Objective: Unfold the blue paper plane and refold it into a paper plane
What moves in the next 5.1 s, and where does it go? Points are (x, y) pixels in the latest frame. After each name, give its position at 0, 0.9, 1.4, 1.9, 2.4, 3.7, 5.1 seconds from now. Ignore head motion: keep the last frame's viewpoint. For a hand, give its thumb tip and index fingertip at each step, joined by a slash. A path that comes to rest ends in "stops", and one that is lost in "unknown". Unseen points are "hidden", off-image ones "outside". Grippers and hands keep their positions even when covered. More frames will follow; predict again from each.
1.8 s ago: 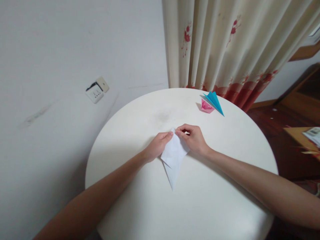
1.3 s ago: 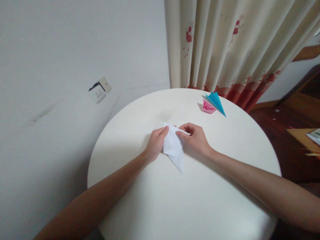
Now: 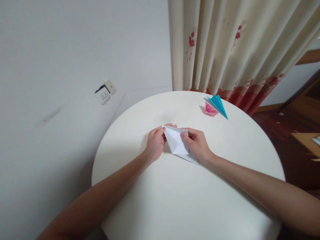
white folded paper: (177, 143) (174, 142) (175, 145) (176, 148) (178, 152) (180, 132) (180, 139)
left hand: (168, 127)/(172, 127) (169, 124)/(174, 124) (167, 124)/(174, 125) (178, 132)/(183, 131) (162, 119)/(171, 122) (171, 129)/(170, 119) (169, 140)/(168, 139)
right hand: (181, 135)/(176, 132) (182, 142)/(171, 135) (175, 139)/(175, 142) (173, 143)/(175, 148) (173, 150)/(175, 152) (188, 127)/(188, 119) (187, 130)/(188, 133)

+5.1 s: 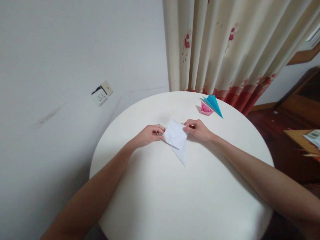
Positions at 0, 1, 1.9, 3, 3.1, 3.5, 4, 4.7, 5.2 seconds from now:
white folded paper: (176, 138) (175, 144) (172, 150) (172, 146) (172, 146) (175, 150) (171, 154) (171, 157) (172, 160)
left hand: (165, 139)/(164, 138) (166, 140)/(173, 142) (175, 147)/(180, 147) (175, 142)/(173, 141) (173, 140)/(171, 143) (164, 124)/(169, 142) (167, 138)/(168, 141) (165, 153)/(166, 153) (168, 156)/(170, 156)
right hand: (183, 128)/(185, 132) (182, 136)/(179, 138) (179, 140)/(182, 149) (178, 138)/(178, 141) (179, 138)/(179, 142) (179, 138)/(182, 145) (177, 147)/(175, 147) (172, 150)/(171, 149) (171, 155)/(171, 157)

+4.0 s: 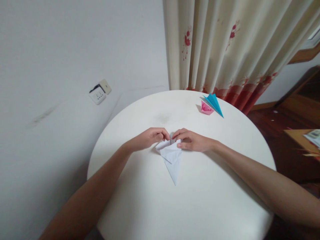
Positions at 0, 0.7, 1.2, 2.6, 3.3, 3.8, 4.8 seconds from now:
white folded paper: (171, 155) (171, 157) (171, 161) (178, 140) (176, 142) (176, 136) (176, 135)
left hand: (166, 138)/(168, 142) (165, 153)/(165, 153) (167, 157)/(170, 156) (175, 148)/(179, 136) (177, 153)/(177, 136) (174, 144)/(175, 130) (171, 144)/(177, 136)
right hand: (177, 148)/(175, 148) (172, 151)/(171, 150) (170, 156)/(171, 157) (180, 135)/(178, 126) (177, 137)/(174, 128) (180, 133)/(179, 123) (183, 135)/(179, 129)

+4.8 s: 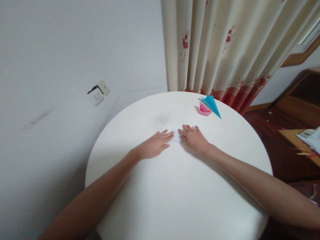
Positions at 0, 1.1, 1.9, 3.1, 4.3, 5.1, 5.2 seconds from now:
white folded paper: (175, 137) (174, 138) (177, 135) (170, 135) (175, 139) (169, 142) (169, 141)
left hand: (170, 146)/(176, 138) (172, 137)/(177, 134) (182, 151)/(178, 135) (161, 146)/(151, 135) (172, 142)/(176, 138) (168, 138)/(169, 138) (168, 138)/(170, 139)
right hand: (182, 136)/(178, 131) (178, 135)/(177, 136) (183, 131)/(183, 121) (171, 147)/(173, 131) (179, 136)/(176, 134) (181, 140)/(171, 136) (183, 140)/(173, 136)

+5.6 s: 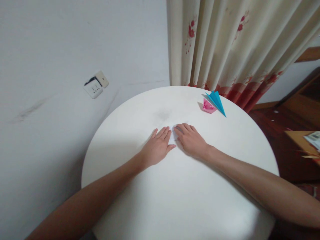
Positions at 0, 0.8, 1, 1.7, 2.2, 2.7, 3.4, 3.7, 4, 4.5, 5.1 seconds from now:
left hand: (175, 145)/(173, 132) (171, 143)/(175, 131) (173, 144)/(176, 134) (171, 134)/(174, 131) (169, 136)/(176, 134) (176, 147)/(175, 132) (164, 131)/(169, 129) (167, 136)/(170, 133) (166, 136)/(172, 131) (165, 141)/(175, 134) (165, 140)/(175, 133)
right hand: (178, 138)/(174, 131) (175, 142)/(174, 131) (177, 140)/(175, 132) (178, 132)/(178, 134) (178, 131)/(177, 123) (179, 131)/(179, 120) (175, 139)/(173, 127) (174, 140)/(173, 128) (174, 140)/(172, 128) (179, 132)/(177, 134) (178, 133)/(176, 135)

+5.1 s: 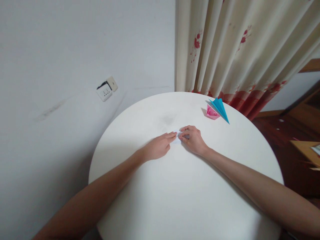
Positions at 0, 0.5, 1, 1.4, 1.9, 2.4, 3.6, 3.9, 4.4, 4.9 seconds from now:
white folded paper: (177, 139) (177, 140) (177, 139) (177, 139) (174, 139) (175, 140) (183, 127) (178, 138) (176, 142) (173, 147)
left hand: (168, 144)/(179, 137) (173, 141)/(178, 138) (173, 141)/(179, 136) (172, 142)/(178, 139) (171, 137)/(174, 135) (175, 143)/(177, 135) (170, 127)/(159, 109) (179, 134)/(179, 136) (179, 139)/(179, 141) (175, 131)/(176, 134)
right hand: (181, 137)/(179, 139) (181, 137)/(179, 138) (180, 137)/(178, 138) (182, 136)/(180, 137) (173, 150)/(174, 134) (178, 143)/(175, 134) (187, 127)/(185, 134) (179, 136)/(178, 141) (176, 142)/(175, 149) (173, 150)/(176, 156)

